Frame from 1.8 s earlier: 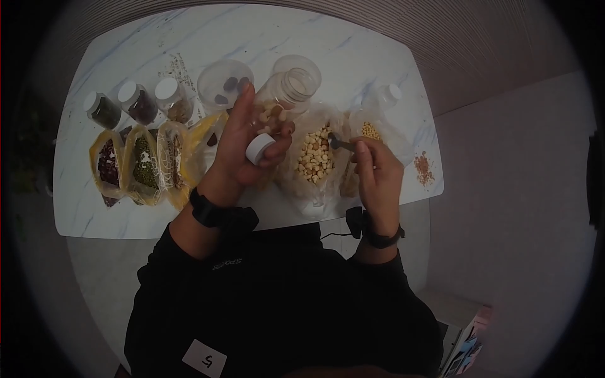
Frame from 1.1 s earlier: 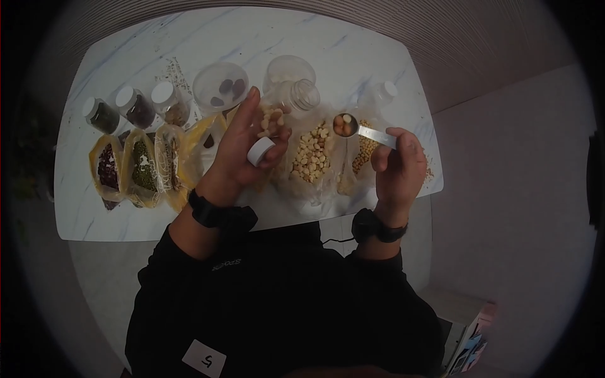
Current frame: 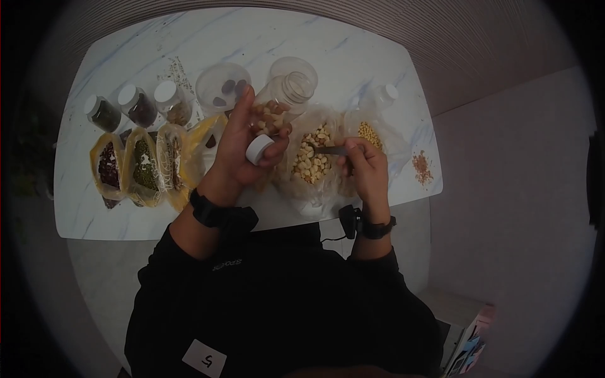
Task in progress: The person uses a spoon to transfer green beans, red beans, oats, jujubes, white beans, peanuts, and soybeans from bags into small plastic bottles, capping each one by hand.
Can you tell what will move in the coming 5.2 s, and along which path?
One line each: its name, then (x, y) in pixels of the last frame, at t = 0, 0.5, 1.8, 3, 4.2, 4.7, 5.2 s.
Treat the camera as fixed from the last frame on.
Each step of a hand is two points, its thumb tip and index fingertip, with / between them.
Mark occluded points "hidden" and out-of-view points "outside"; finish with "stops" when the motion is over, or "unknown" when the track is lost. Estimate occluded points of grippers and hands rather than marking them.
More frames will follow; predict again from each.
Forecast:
clear plastic bottle with peanuts: (281, 103) (293, 114) (286, 109) (282, 107) (285, 108) (285, 108) (294, 116)
metal measuring spoon: (329, 150) (370, 114) (358, 138) (330, 148) (333, 135) (349, 141) (347, 111)
left hand: (244, 88)/(284, 106) (260, 92)/(294, 116) (252, 91)/(287, 111) (249, 90)/(281, 114) (253, 90)/(281, 121) (252, 89)/(280, 122) (263, 94)/(287, 128)
right hand: (347, 143)/(336, 144) (419, 133)/(397, 121) (397, 135)/(380, 133) (353, 141)/(341, 143) (338, 140)/(336, 136) (380, 135)/(365, 136) (385, 139)/(374, 120)

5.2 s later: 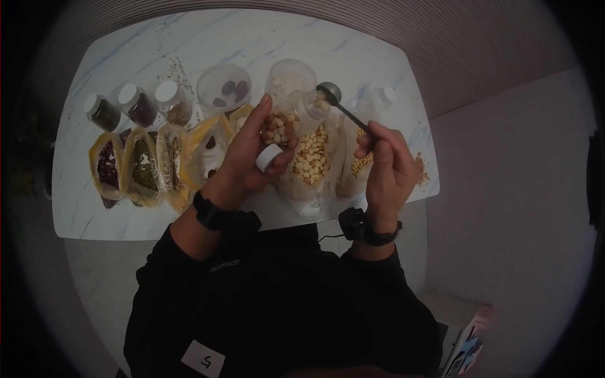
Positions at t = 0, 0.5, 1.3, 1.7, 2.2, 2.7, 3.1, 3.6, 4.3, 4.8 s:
clear plastic bottle with peanuts: (294, 117) (287, 112) (293, 116) (287, 111) (279, 105) (285, 110) (292, 117) (287, 113) (285, 110) (297, 118)
metal measuring spoon: (347, 112) (335, 146) (372, 118) (362, 115) (324, 151) (365, 129) (346, 114) (337, 142) (331, 150) (364, 119)
left hand: (264, 95)/(287, 129) (254, 92)/(282, 127) (261, 94)/(287, 130) (257, 93)/(289, 119) (245, 91)/(284, 108) (252, 92)/(285, 114) (265, 96)/(296, 121) (255, 94)/(293, 116) (253, 92)/(288, 113) (266, 97)/(296, 122)
right hand: (384, 140)/(374, 122) (347, 146)/(345, 144) (416, 138)/(395, 125) (394, 143)/(385, 128) (340, 146)/(333, 147) (403, 135)/(386, 128) (381, 142)/(371, 124) (348, 147)/(347, 142) (360, 141)/(345, 143) (406, 145)/(390, 128)

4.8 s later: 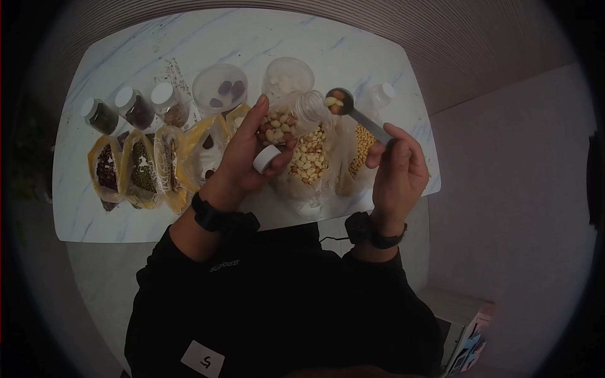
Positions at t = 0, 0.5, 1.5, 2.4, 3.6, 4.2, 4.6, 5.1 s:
clear plastic bottle with peanuts: (292, 117) (276, 106) (287, 115) stops
metal measuring spoon: (360, 117) (338, 144) (364, 117) (336, 133) (362, 134) (343, 113) (336, 148) (324, 153)
left hand: (261, 97)/(291, 122) (241, 91)/(277, 109) (254, 95)/(288, 118) stops
right hand: (404, 143)/(387, 125) (357, 144)/(352, 141) (399, 140)/(387, 123) (345, 140)/(344, 135) (403, 135)/(385, 128) (370, 143)/(366, 125) (355, 145)/(349, 143) (342, 142)/(331, 145)

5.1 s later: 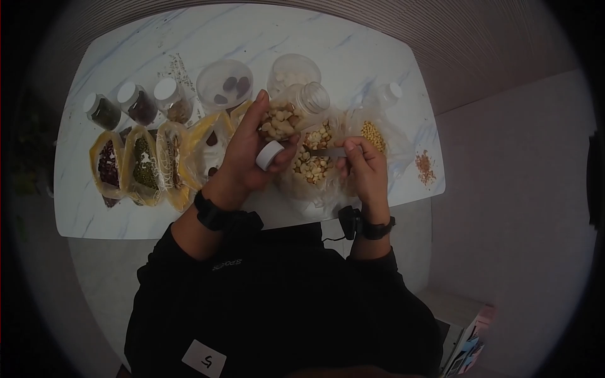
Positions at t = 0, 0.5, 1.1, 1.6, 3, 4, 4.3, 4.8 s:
metal measuring spoon: (329, 152) (376, 126) (348, 116) (338, 154) (366, 116) (333, 147) (363, 131) (356, 117)
left hand: (259, 93)/(299, 111) (261, 94)/(298, 114) (265, 93)/(299, 119) (260, 93)/(299, 115) (264, 93)/(298, 120) (262, 93)/(298, 120) (263, 94)/(300, 122) (268, 95)/(301, 125)
right hand: (348, 142)/(337, 144) (417, 137)/(399, 128) (382, 141)/(376, 125) (357, 149)/(352, 149) (393, 147)/(388, 131) (363, 134)/(349, 139) (406, 132)/(388, 128) (396, 135)/(387, 122)

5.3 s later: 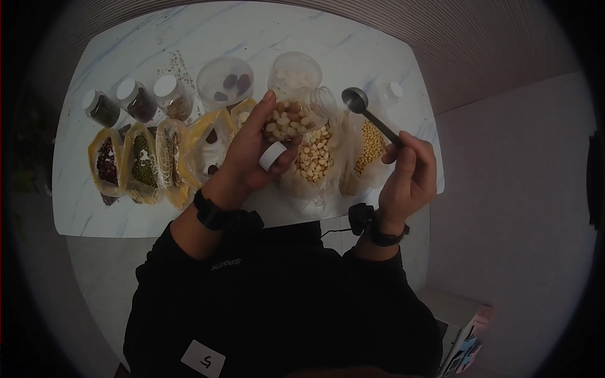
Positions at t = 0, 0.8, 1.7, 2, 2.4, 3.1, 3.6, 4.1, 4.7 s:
metal measuring spoon: (372, 118) (339, 129) (322, 146) (336, 146) (382, 123) (378, 119) (328, 141) (324, 146) (386, 116)
left hand: (265, 92)/(303, 116) (264, 91)/(305, 119) (269, 91)/(297, 116) (263, 92)/(302, 119) (269, 92)/(297, 117) stops
right hand: (405, 147)/(402, 134) (347, 133)/(346, 129) (342, 138)/(333, 142) (367, 134)/(354, 137) (426, 135)/(407, 124) (411, 150)/(405, 134) (346, 141)/(343, 138) (350, 134)/(338, 137) (429, 136)/(410, 121)

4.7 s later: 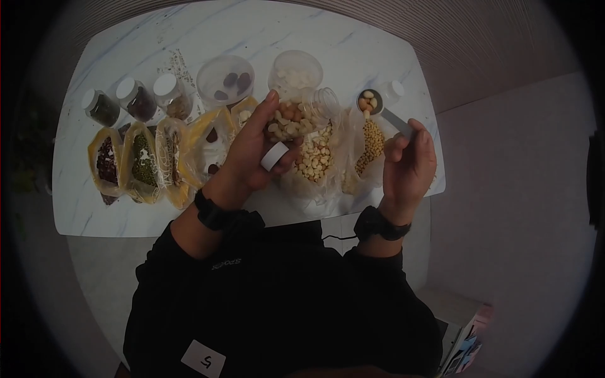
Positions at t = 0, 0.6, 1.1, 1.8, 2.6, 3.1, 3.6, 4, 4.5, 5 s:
metal measuring spoon: (388, 115) (359, 116) (342, 142) (330, 146) (354, 115) (348, 141) (320, 148) (338, 145) (377, 123) (371, 115)
left hand: (269, 91)/(294, 116) (267, 92)/(292, 114) (270, 92)/(296, 115) (270, 94)/(287, 118) (271, 92)/(296, 117) (255, 87)/(306, 109) (262, 89)/(299, 113) stops
right hand: (431, 136)/(412, 120) (387, 148)/(384, 131) (364, 136)/(359, 136) (361, 131)/(345, 135) (399, 140)/(386, 121) (372, 137)/(364, 135) (337, 139)/(326, 142) (370, 131)/(354, 135) (421, 132)/(401, 122) (418, 132)/(397, 116)

